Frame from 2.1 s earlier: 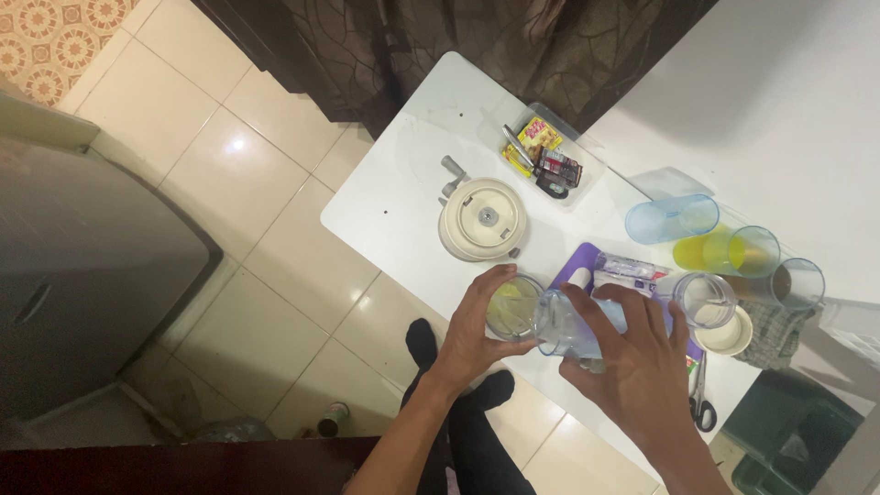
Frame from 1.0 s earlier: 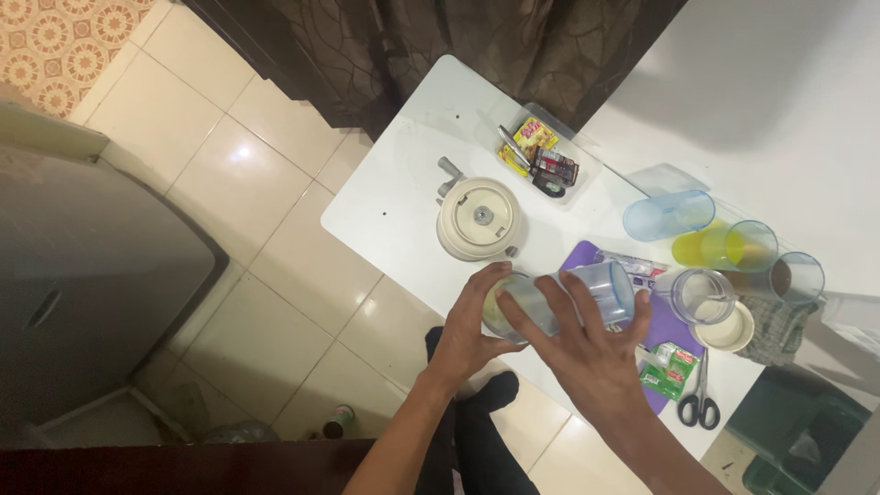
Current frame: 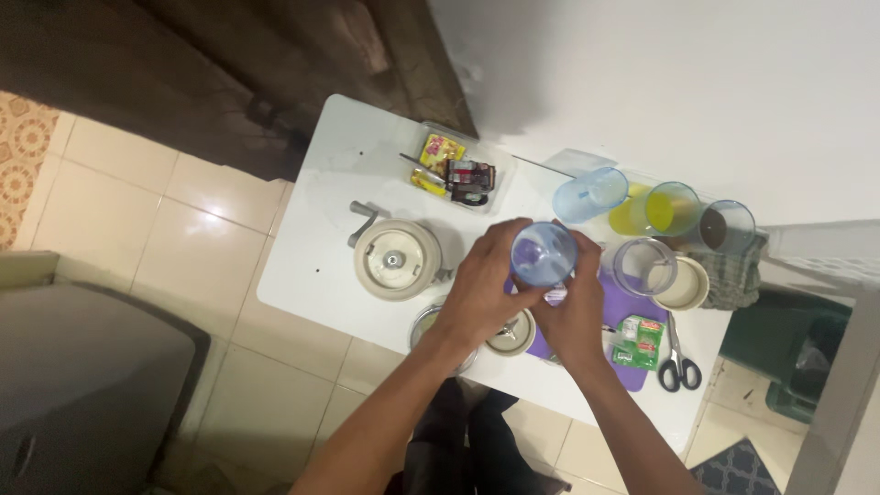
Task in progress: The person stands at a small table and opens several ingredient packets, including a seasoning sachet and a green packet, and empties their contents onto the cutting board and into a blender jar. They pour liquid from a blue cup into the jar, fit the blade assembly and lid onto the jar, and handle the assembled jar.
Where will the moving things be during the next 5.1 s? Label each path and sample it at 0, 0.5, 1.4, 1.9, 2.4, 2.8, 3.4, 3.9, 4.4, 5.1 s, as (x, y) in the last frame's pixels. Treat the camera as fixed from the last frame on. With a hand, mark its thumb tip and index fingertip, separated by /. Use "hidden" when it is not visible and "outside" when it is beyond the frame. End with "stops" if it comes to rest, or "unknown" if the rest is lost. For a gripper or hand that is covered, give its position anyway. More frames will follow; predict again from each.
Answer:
translucent blue plastic cup: (543, 257) (548, 200) (543, 188) stops
translucent blue plastic cup: (591, 195) (591, 195) (591, 195) (600, 264) (605, 218) stops
white and purple Refina salt bag: (555, 294) (555, 294) (555, 294) (555, 294) (555, 294) (555, 294) (555, 294) (577, 281) (573, 304) (528, 328)
left hand: (544, 292)/(528, 221) (551, 225)/(533, 165) (546, 232)/(524, 188) (628, 280)/(597, 249) (618, 254)/(597, 196) (604, 249)/(597, 199) (589, 266)/(566, 228) (567, 267)/(563, 258) (558, 295)/(554, 288) (468, 351)/(451, 302)
right hand: (515, 280)/(565, 230) (576, 237)/(616, 207) (602, 211)/(653, 174) (587, 306)/(663, 293) (593, 306)/(624, 290) (589, 307)/(613, 299) (581, 304)/(602, 293) (585, 303)/(596, 292) (602, 314)/(579, 297) (543, 343)/(559, 305)

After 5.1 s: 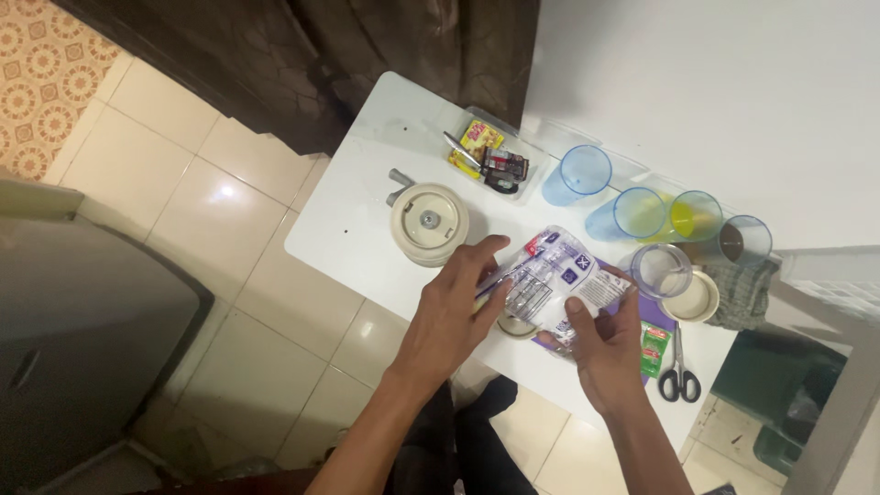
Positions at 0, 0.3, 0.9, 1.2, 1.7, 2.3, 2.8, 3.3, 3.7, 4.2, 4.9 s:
white and purple Refina salt bag: (561, 285) (546, 287) (544, 298) (528, 292) (523, 286) (522, 289) (522, 286) (512, 277) (557, 280) (608, 296) (617, 285)
left hand: (508, 288)/(501, 237) (483, 279)/(485, 257) (491, 285)/(505, 271) (483, 287)/(489, 259) (470, 283)/(463, 249) (458, 284)/(453, 272) (460, 282)/(455, 266) (488, 261)/(467, 213) (529, 258)/(543, 234) (604, 272)/(611, 255) (604, 276)/(606, 271)
right hand: (571, 304)/(590, 272) (575, 300)/(567, 285) (594, 293)/(571, 293) (570, 296)/(570, 265) (569, 288)/(588, 245) (556, 300)/(567, 262) (554, 296)/(559, 267) (549, 285)/(536, 279) (577, 291)/(545, 292) (618, 288)/(577, 299) (626, 308)/(648, 278)

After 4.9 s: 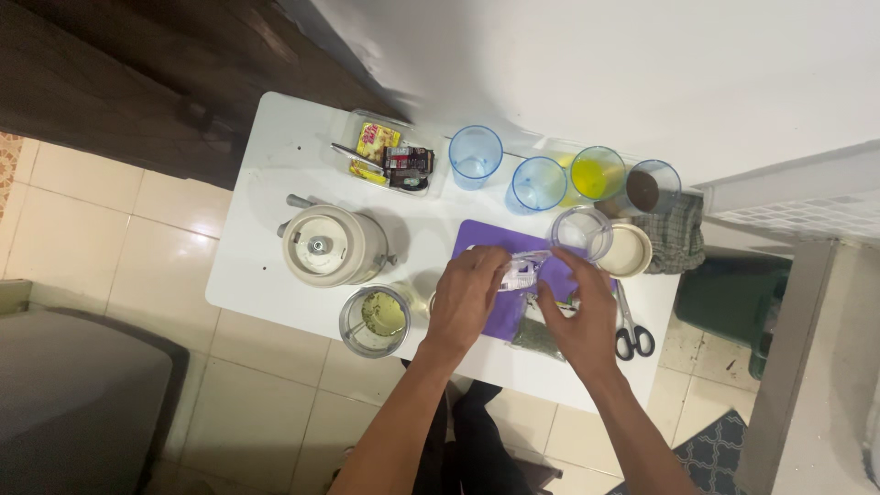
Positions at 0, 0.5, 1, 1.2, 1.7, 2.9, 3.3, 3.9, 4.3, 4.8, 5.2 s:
left hand: (505, 266)/(504, 261) (500, 278)/(504, 256) (514, 292)/(500, 262) (509, 279)/(498, 260) (503, 278)/(505, 265) (503, 275)/(502, 257) (495, 277)/(504, 259) (500, 277)/(498, 269) (501, 285)/(497, 279) (503, 285)/(503, 271) (493, 288)/(509, 270)
right hand: (541, 288)/(555, 253) (536, 279)/(531, 255) (538, 277)/(539, 261) (523, 292)/(528, 260) (528, 278)/(530, 270) (528, 276)/(525, 263) (528, 281)/(535, 266) (527, 292)/(530, 276) (526, 278)/(526, 263) (527, 285)/(530, 270) (530, 291)/(530, 272)

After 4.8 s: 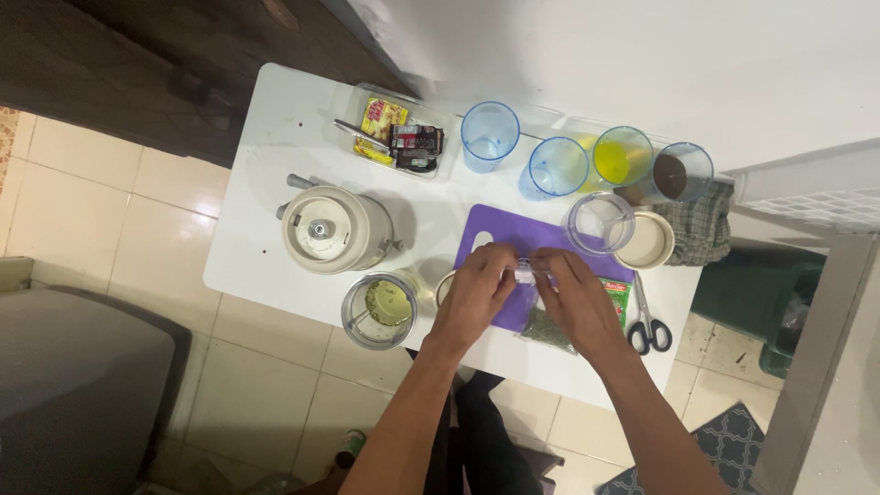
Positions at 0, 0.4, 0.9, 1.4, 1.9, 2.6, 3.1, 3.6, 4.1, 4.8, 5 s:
white and purple Refina salt bag: (524, 271) (526, 268) (521, 268) (524, 269) (525, 266) (521, 259) (491, 224) (380, 131) (396, 106) (412, 100) (397, 109)
left hand: (512, 276)/(512, 261) (500, 279)/(518, 261) (493, 280)/(508, 264) (496, 286)/(515, 259) (510, 282)/(517, 264) (502, 270)/(508, 255) (446, 238)/(457, 216) (359, 139)/(345, 115) (358, 79)/(354, 60) (392, 100)/(387, 93) (399, 127)/(389, 125)
right hand: (536, 277)/(541, 262) (539, 282)/(540, 263) (533, 278)/(536, 255) (541, 275)/(538, 257) (536, 270)/(539, 251) (526, 277)/(535, 264) (483, 232)/(483, 204) (396, 136)/(399, 122) (414, 104)/(415, 80) (421, 145)/(415, 109) (438, 190)/(431, 163)

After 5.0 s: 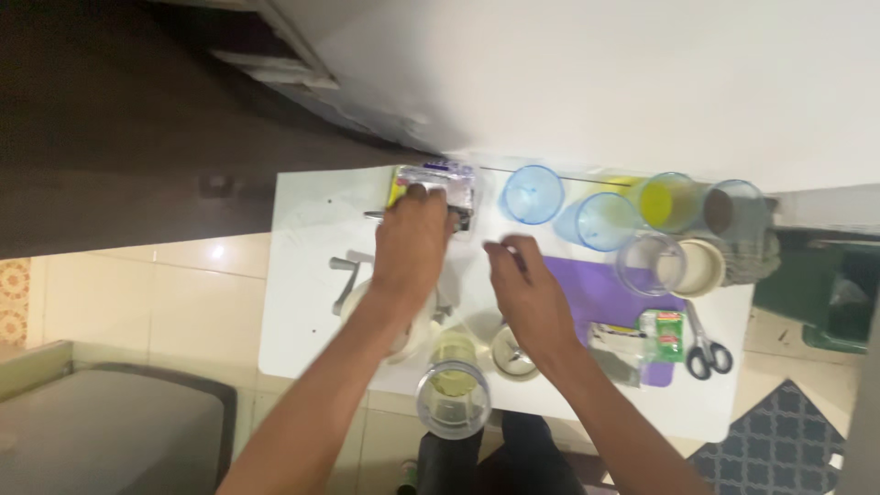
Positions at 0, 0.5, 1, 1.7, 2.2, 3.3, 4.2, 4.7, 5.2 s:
clear packet of dried green herbs: (615, 352) (626, 374) (624, 373) (607, 358) (431, 224) (423, 198) stops
green NutriSari sachet: (663, 336) (663, 336) (663, 336) (663, 336) (663, 336) (663, 336) (649, 343) (632, 354) (456, 242)
left hand: (451, 218)/(440, 217) (607, 361)/(597, 351) (593, 358)/(596, 331) (565, 356)/(570, 338) (402, 219)/(402, 208) (433, 264)/(411, 229) (642, 372)/(632, 325) (614, 364)/(612, 354) (426, 249)/(419, 247)
right hand: (498, 274)/(489, 249) (653, 359)/(654, 349) (638, 371)/(650, 348) (629, 366)/(628, 346) (467, 237)/(472, 225) (506, 288)/(514, 276) (655, 359)/(681, 342) (659, 370)/(661, 360) (488, 257)/(492, 252)

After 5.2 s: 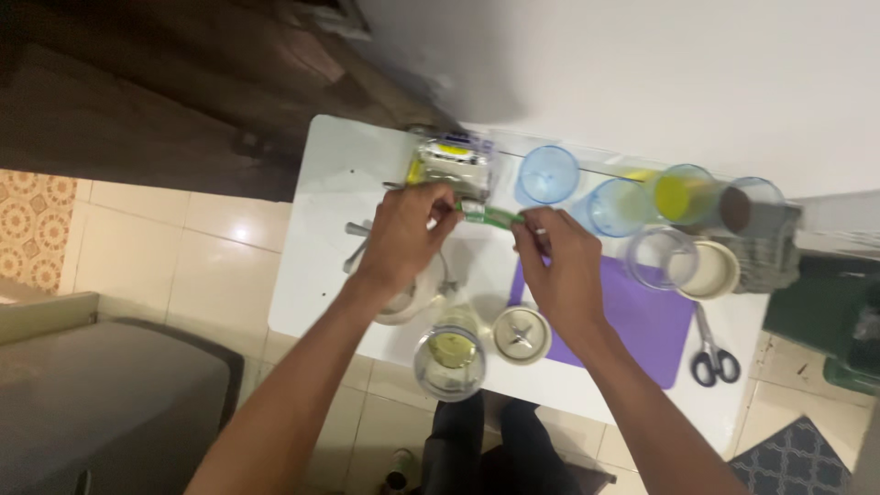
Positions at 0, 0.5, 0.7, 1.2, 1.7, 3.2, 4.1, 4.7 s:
green NutriSari sachet: (488, 214) (460, 195) (461, 196) (473, 225) stops
round cream blade assembly: (521, 336) (521, 336) (521, 336) (521, 336) (521, 336) (532, 350) (634, 354) (636, 357)
left hand: (459, 216)/(452, 214) (435, 195)/(433, 189) (433, 192)/(434, 185) (363, 256)/(377, 254) (341, 270)/(356, 258) (496, 403)/(497, 389) (596, 330)/(618, 328) (639, 330)/(607, 297)
right hand: (519, 229)/(523, 225) (480, 196)/(483, 196) (479, 198)/(483, 198) (448, 312)/(449, 275) (438, 307)/(435, 266) (527, 390)/(543, 323) (616, 388)/(661, 326) (658, 358)/(714, 316)

